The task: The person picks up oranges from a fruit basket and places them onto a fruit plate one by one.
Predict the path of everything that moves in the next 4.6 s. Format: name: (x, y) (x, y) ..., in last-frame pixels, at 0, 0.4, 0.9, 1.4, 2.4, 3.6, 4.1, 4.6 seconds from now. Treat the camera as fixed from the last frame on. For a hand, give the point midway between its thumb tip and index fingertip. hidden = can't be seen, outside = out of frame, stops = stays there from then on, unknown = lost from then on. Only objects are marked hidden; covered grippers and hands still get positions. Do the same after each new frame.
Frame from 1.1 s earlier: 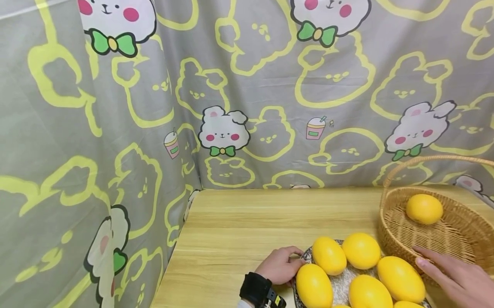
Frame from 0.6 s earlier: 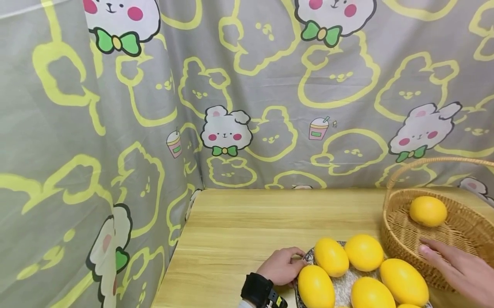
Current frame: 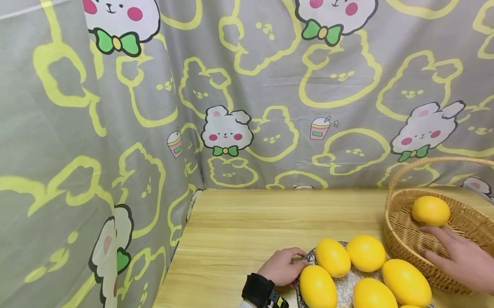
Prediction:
right hand: (425, 240) (422, 237) (418, 234) (417, 225) unknown

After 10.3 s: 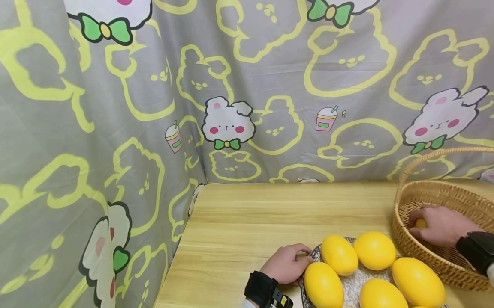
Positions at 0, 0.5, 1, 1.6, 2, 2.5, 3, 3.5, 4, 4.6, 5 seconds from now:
yellow-orange oval orange: (428, 224) (428, 224) (428, 224) (427, 224) (428, 224) (428, 225) (429, 224) (441, 217) (445, 224) (403, 260) (382, 268)
right hand: (416, 229) (416, 229) (417, 229) (416, 229) (417, 229) (416, 230) (418, 229) (426, 217) (427, 226) (385, 264) (365, 277)

